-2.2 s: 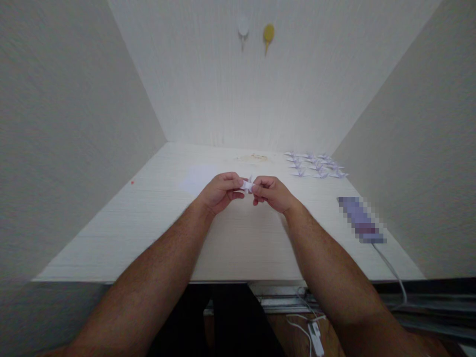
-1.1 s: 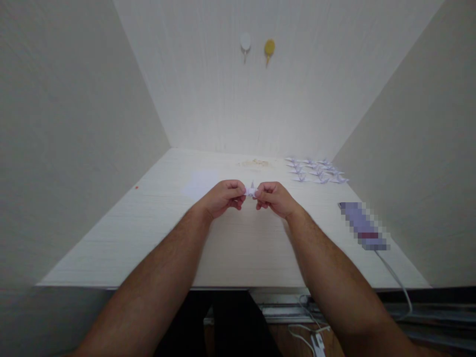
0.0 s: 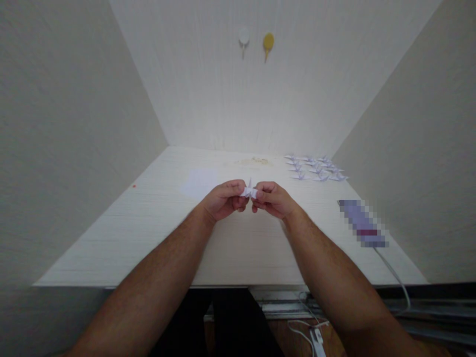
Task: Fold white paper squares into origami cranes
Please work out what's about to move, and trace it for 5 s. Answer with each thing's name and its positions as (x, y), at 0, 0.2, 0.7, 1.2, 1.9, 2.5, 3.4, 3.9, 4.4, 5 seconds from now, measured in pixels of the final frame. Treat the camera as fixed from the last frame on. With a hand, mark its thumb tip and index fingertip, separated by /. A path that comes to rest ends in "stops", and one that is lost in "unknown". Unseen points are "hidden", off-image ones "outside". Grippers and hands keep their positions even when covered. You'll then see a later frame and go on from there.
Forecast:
white origami crane: (250, 191) (250, 192) (249, 190) (251, 185) (253, 181) (249, 183) (314, 167) (331, 177) (345, 185) (345, 188)
left hand: (246, 189)/(241, 196) (247, 189)/(244, 195) (244, 188)/(239, 195) (246, 188)/(236, 193) (251, 185)/(246, 189) (250, 185)/(244, 182) (249, 183)/(248, 186) stops
right hand: (258, 194)/(258, 199) (256, 194)/(258, 198) (261, 192)/(261, 199) (263, 183)/(266, 189) (258, 180)/(260, 181) (254, 185)/(253, 183) (322, 162)/(324, 164) unknown

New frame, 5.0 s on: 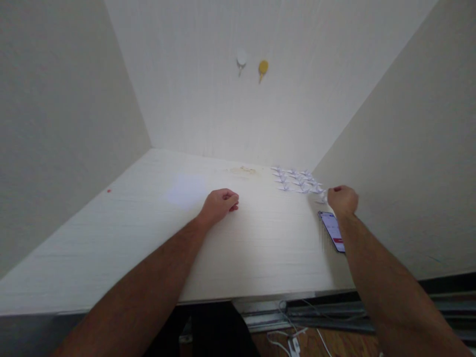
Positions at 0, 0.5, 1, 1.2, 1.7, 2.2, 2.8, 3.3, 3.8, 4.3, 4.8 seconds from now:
white paper square: hidden hidden hidden hidden hidden hidden (215, 196) (229, 203) (231, 202) (232, 199) (232, 194)
thin stack of white paper squares: (185, 188) (185, 188) (185, 188) (185, 188) (185, 188) (184, 190) (203, 179) (210, 183) (200, 192) (188, 194) (184, 193)
left hand: (241, 197)/(239, 199) (238, 198)/(237, 200) (222, 189)/(219, 190) (203, 179)/(201, 180) (192, 192)/(175, 184) (186, 194)/(174, 177) (203, 187)/(195, 174) (206, 190)/(199, 174) (189, 194)/(190, 187) (176, 192)/(174, 186) (174, 193)/(166, 186)
right hand: (333, 191)/(332, 191) (244, 194)/(244, 198) (241, 199)/(241, 201) (242, 199)/(241, 202) (241, 200)/(242, 204) (241, 201)/(242, 205) (233, 197)/(232, 199) (238, 199)/(242, 205) (241, 198)/(245, 204) (241, 196)/(245, 202) (242, 193)/(247, 200)

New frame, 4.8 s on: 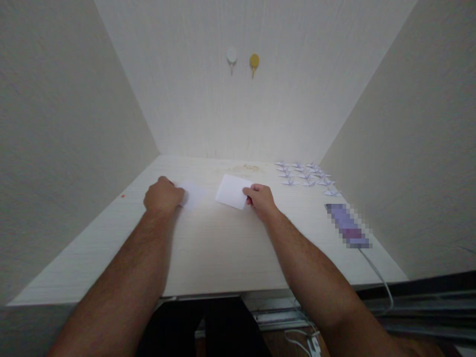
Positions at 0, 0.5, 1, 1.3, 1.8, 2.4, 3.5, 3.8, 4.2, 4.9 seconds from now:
white paper square: (233, 191) (230, 193) (229, 194) (236, 187) (235, 191) (236, 189) (234, 181) (234, 184) (229, 192) (233, 206)
left hand: (179, 194)/(171, 188) (218, 181)/(217, 187) (224, 191)/(214, 194) (230, 188)/(223, 188) (230, 190)/(222, 194) (229, 192)/(225, 193) (226, 190)/(225, 184) (229, 198)/(230, 180) (207, 173)/(225, 185) (238, 199)/(234, 198)
right hand: (243, 190)/(249, 197) (241, 190)/(247, 197) (240, 192)/(246, 198) (246, 187)/(251, 193) (246, 185)/(250, 192) (247, 185)/(251, 191) (246, 187)/(247, 186) (248, 186)/(249, 184) (245, 191)/(246, 191) (241, 193)/(246, 188)

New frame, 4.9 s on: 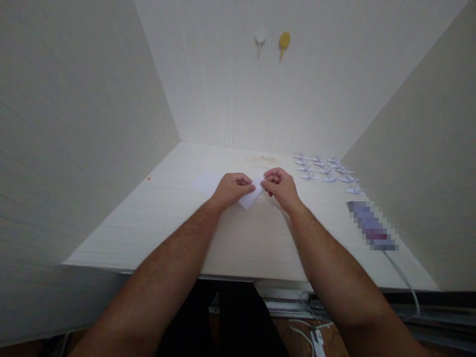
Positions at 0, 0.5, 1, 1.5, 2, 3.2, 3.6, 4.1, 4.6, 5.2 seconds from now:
left hand: (256, 188)/(253, 187) (258, 187)/(254, 185) (258, 186)/(254, 185) (258, 187)/(254, 186) (256, 182)/(252, 183) (255, 177)/(251, 179) stops
right hand: (261, 183)/(265, 177) (260, 181)/(264, 184) stops

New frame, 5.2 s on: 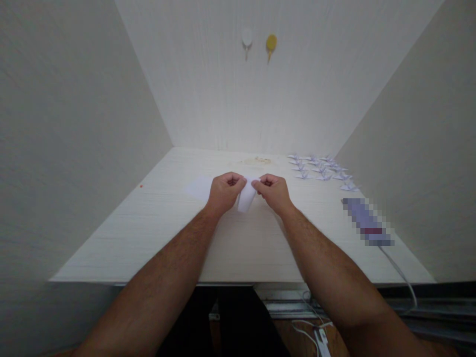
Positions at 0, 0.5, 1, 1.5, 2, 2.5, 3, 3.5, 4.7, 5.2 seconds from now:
white paper square: (247, 194) (244, 194) (242, 187) (237, 184) (245, 186) (245, 200) (241, 195) (243, 199) (249, 194) (250, 194)
left hand: (246, 180)/(245, 183) (244, 179)/(242, 182) (238, 176)/(236, 179) (231, 173)/(229, 177) (238, 174)/(236, 178) (248, 187)/(245, 188) (238, 176)/(236, 180) (244, 181)/(241, 185) (248, 190)/(247, 189) (249, 190)/(248, 190)
right hand: (252, 182)/(257, 187) (248, 184)/(256, 193) (243, 189)/(251, 195) (242, 195)/(249, 201) (247, 187)/(254, 195) (246, 199)/(254, 204) (244, 191)/(256, 205) (248, 196)/(245, 195) (254, 190)/(256, 191) (254, 189)/(256, 191)

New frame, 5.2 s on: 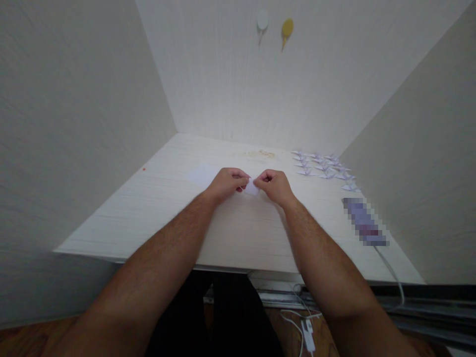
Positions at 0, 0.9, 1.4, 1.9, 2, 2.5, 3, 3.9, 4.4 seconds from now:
left hand: (250, 181)/(250, 181) (250, 181)/(251, 183) (249, 176)/(248, 180) (250, 172)/(247, 175) (249, 171)/(246, 175) (247, 170)/(245, 174) (244, 169)/(243, 173) (248, 172)/(246, 177) (247, 172)/(246, 174)
right hand: (255, 181)/(258, 183) (256, 181)/(259, 184) (254, 179)/(259, 185) (251, 175)/(256, 178) (253, 174)/(257, 178) (255, 172)/(258, 179) (251, 178)/(255, 182) (260, 173)/(260, 179) (258, 171)/(258, 174)

